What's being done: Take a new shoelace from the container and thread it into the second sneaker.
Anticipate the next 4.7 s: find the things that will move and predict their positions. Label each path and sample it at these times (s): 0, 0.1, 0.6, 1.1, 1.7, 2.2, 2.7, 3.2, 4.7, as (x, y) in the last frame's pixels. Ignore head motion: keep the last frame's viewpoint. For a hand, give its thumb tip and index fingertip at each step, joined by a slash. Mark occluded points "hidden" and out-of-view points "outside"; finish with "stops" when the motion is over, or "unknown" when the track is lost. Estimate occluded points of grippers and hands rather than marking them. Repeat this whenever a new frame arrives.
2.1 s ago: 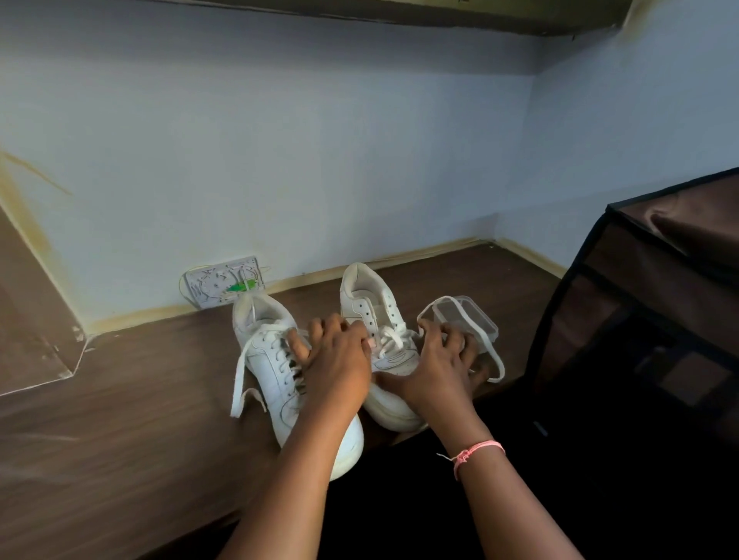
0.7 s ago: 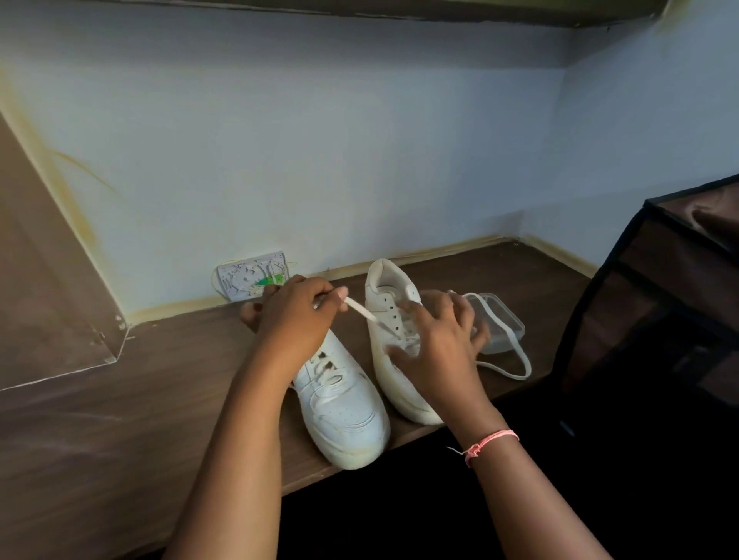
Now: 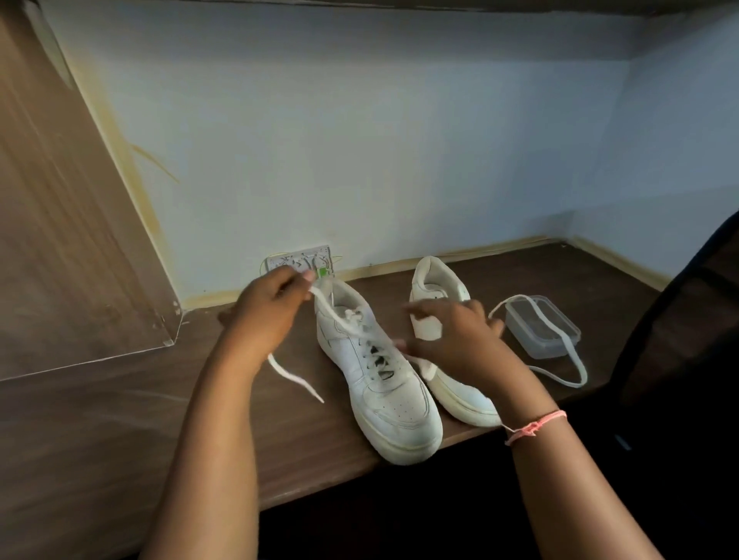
white shoelace: (346, 323) (374, 314) (428, 321) (447, 295) (464, 348) (469, 337) (473, 332) (475, 331) (509, 300)
partly laced white sneaker: (453, 343) (453, 343) (453, 343) (453, 343) (453, 343) (459, 342) (461, 341) (465, 342) (479, 340)
left hand: (312, 270)/(315, 294) (372, 282)/(368, 302) (360, 280)/(360, 304) (409, 279)/(412, 294) (435, 303)/(443, 281) (462, 324)/(462, 322) (466, 320)/(463, 322) (469, 321)/(467, 321) (508, 281)/(507, 271)
right hand: (396, 330)/(401, 304) (369, 305)/(373, 276) (458, 313)/(458, 309) (457, 296)/(460, 304) (483, 325)/(484, 313) (473, 325)/(473, 320) (479, 321)/(477, 317) (480, 314)/(475, 308) (506, 295)/(499, 289)

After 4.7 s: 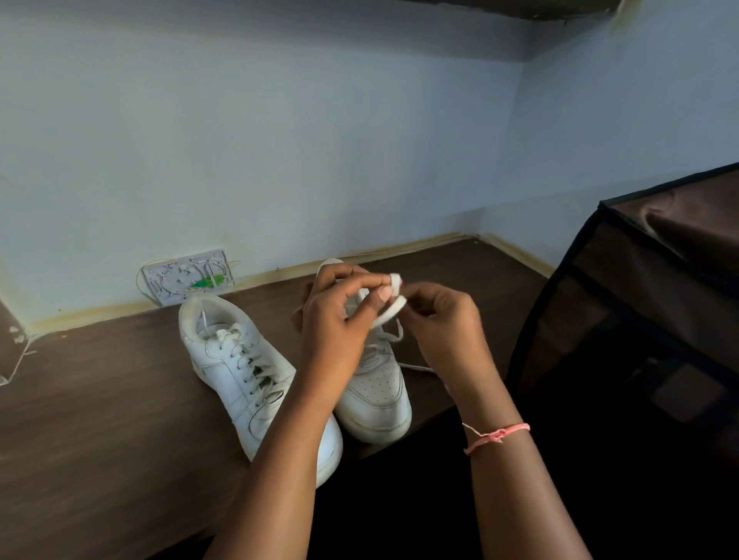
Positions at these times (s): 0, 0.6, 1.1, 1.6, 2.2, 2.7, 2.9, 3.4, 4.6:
white shoelace: (390, 309) (386, 308) (421, 293) (389, 325) (397, 326) (370, 328) (367, 326) (357, 341) (313, 339)
left hand: (394, 287)/(393, 276) (397, 279)/(401, 272) (377, 360)/(370, 308) (377, 365)/(366, 311) (328, 330)/(353, 305) (332, 331)/(358, 306) (329, 334)/(354, 313) (338, 349)/(337, 319) (198, 318)/(189, 303)
right hand: (395, 302)/(386, 296) (383, 318)/(373, 309) (448, 269)/(438, 271) (408, 275)/(401, 252) (412, 352)/(402, 356) (363, 326)/(364, 325) (368, 331)/(362, 334) (361, 332)/(353, 331) (341, 368)/(387, 308)

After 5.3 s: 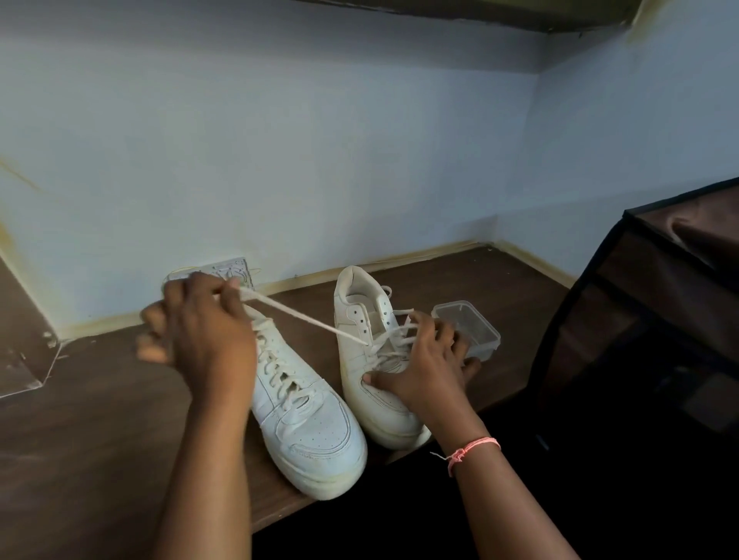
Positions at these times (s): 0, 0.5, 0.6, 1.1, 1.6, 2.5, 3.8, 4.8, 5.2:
white shoelace: (341, 333) (374, 341) (351, 333) (379, 345) (381, 348) (250, 324) (350, 324) (380, 331) (386, 334)
left hand: (230, 286)/(226, 292) (354, 324)/(353, 328) (296, 300)/(302, 301) (364, 333)/(354, 341) (350, 327)/(348, 333) (225, 317)/(211, 292) (343, 313)/(360, 279) (376, 331)/(379, 327) (382, 326)/(382, 323)
right hand: (364, 373)/(417, 309) (363, 372)/(421, 304) (361, 374)/(421, 306) (406, 328)/(403, 327) (420, 333)/(421, 328) (316, 339)/(311, 318) (364, 297)/(365, 299) (384, 333)/(393, 319) (391, 325)/(389, 321)

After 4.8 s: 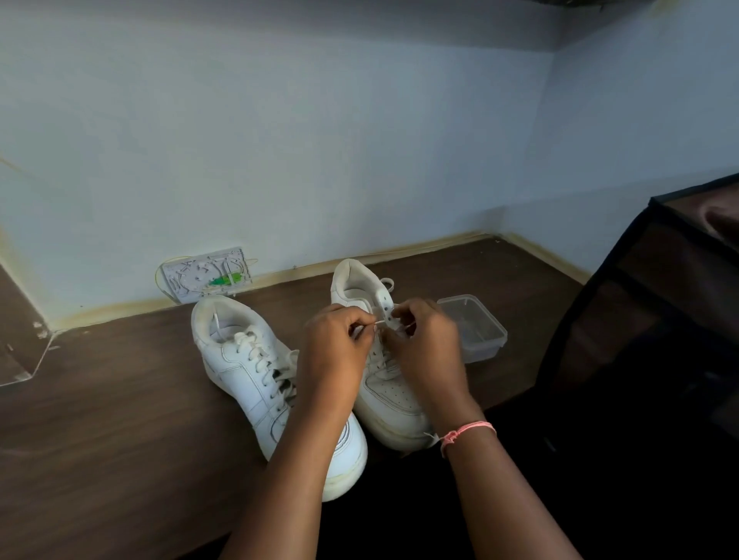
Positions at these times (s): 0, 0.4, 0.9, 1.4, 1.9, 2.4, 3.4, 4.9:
white shoelace: (379, 327) (384, 330) (385, 328) (386, 327) (389, 326) (410, 305) (437, 270) (409, 313)
left hand: (375, 326)/(378, 322) (382, 321)/(382, 317) (378, 323)/(384, 318) (385, 323)/(381, 313) (382, 323)/(384, 319) (384, 325)/(379, 301) (395, 302)/(400, 303) (353, 317)/(372, 300)
right hand: (383, 328)/(393, 313) (391, 320)/(389, 315) (391, 321)/(389, 317) (393, 316)/(394, 315) (393, 317)/(394, 312) (449, 291)/(445, 285) (447, 256)/(436, 250) (444, 306)/(440, 308)

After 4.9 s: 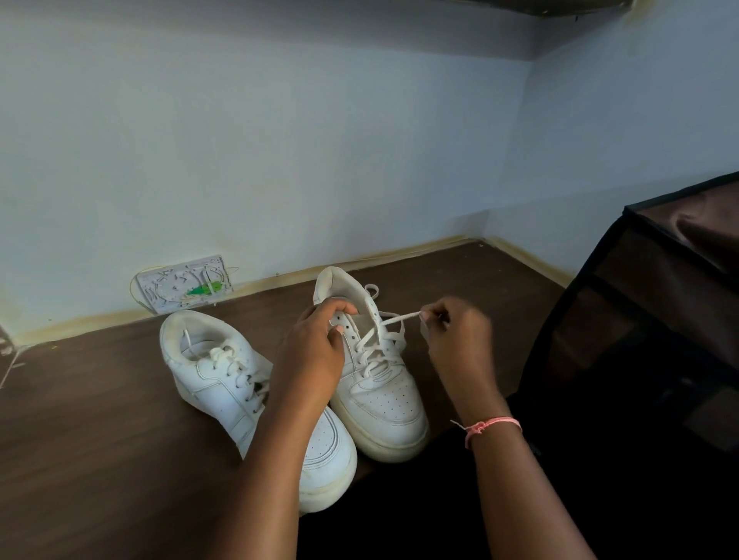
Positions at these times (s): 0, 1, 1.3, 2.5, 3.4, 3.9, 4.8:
white shoelace: (393, 321) (404, 314) (423, 290) (426, 338) (381, 319) (384, 330) (373, 352)
left hand: (336, 326)/(354, 309) (385, 311)/(384, 315) (370, 314)/(377, 281) (425, 333)/(432, 307) (362, 296)/(372, 313) (341, 298)/(349, 278) (331, 327)/(360, 303)
right hand: (428, 313)/(423, 315) (418, 304)/(425, 322) (459, 268)/(467, 285) (414, 249)/(422, 296) (378, 291)/(376, 292) (383, 288)/(376, 268) (373, 345)/(377, 340)

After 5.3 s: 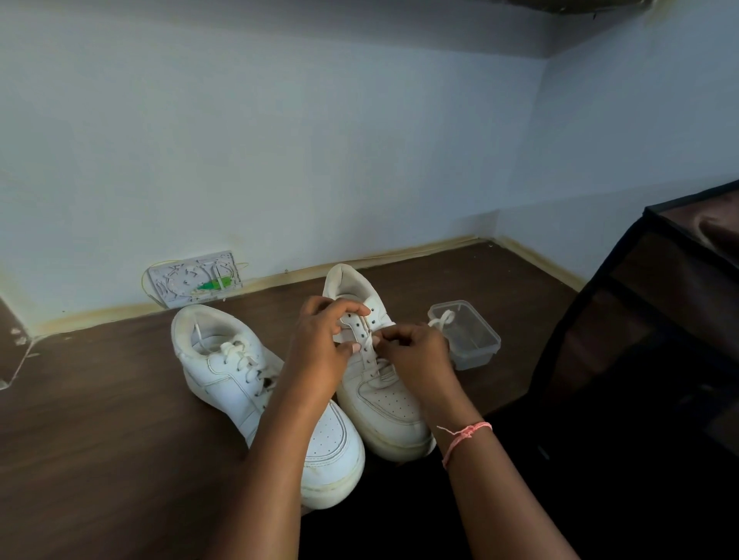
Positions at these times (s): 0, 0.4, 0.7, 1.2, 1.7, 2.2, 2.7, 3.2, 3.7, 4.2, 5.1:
white shoelace: (379, 349) (376, 348) (374, 349) (368, 342) (369, 340) (321, 328) (362, 336) (321, 322) (362, 336) (368, 335) (371, 334)
left hand: (359, 346)/(370, 311) (363, 347)/(372, 313) (359, 346)/(371, 314) (365, 340)/(353, 314) (357, 333)/(351, 336) (159, 301)/(155, 311) (354, 320)/(347, 315) (177, 284)/(184, 289) (347, 327)/(342, 324) (354, 325)/(346, 331) (304, 306)/(304, 307)
right hand: (362, 337)/(364, 338) (371, 339)/(364, 338) (374, 335)/(366, 335) (366, 330)/(366, 329) (372, 328)/(368, 325) (355, 371)/(408, 326) (354, 369)/(412, 314) (354, 371)/(408, 318) (353, 371)/(395, 314) (410, 320)/(404, 323) (417, 326)/(415, 310)

